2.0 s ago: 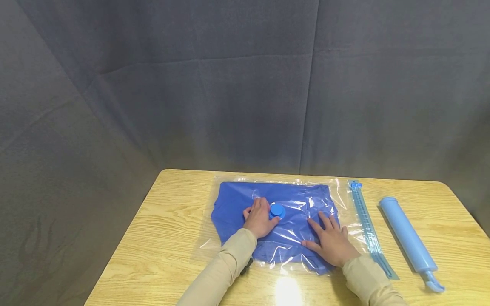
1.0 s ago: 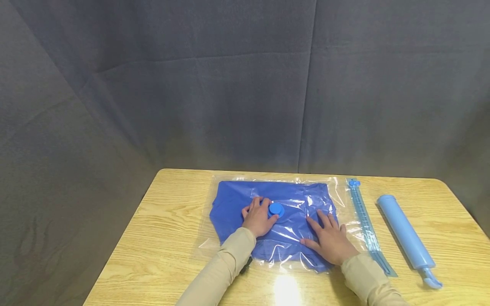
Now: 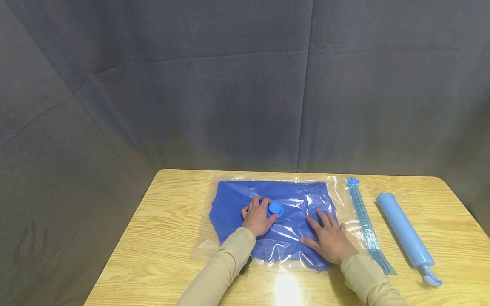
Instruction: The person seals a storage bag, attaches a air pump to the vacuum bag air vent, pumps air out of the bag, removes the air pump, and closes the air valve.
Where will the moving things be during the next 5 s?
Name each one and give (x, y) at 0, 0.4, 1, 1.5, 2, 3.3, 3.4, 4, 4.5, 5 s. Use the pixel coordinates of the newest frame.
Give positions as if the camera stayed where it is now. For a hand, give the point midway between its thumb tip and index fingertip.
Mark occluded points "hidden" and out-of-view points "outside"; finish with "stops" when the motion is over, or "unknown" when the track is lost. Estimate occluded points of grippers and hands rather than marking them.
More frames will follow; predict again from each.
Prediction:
round blue valve cap: (275, 207) (275, 207) (272, 206) (242, 202) (192, 206) (176, 214) stops
left hand: (274, 206) (275, 205) (271, 204) (243, 201) (196, 203) (181, 211) (181, 212) (195, 207) (232, 220) (239, 227)

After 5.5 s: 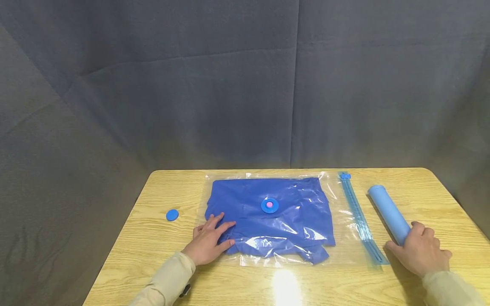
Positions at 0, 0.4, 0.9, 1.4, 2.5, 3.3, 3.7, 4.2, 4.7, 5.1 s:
light blue air pump: (398, 225) (398, 225) (396, 221) (373, 208) (311, 208) (295, 197) (282, 186) (266, 178) (271, 179) (272, 181)
right hand: (393, 228) (396, 230) (400, 227) (382, 215) (331, 205) (310, 198) (306, 190) (290, 178) (275, 172) (274, 168)

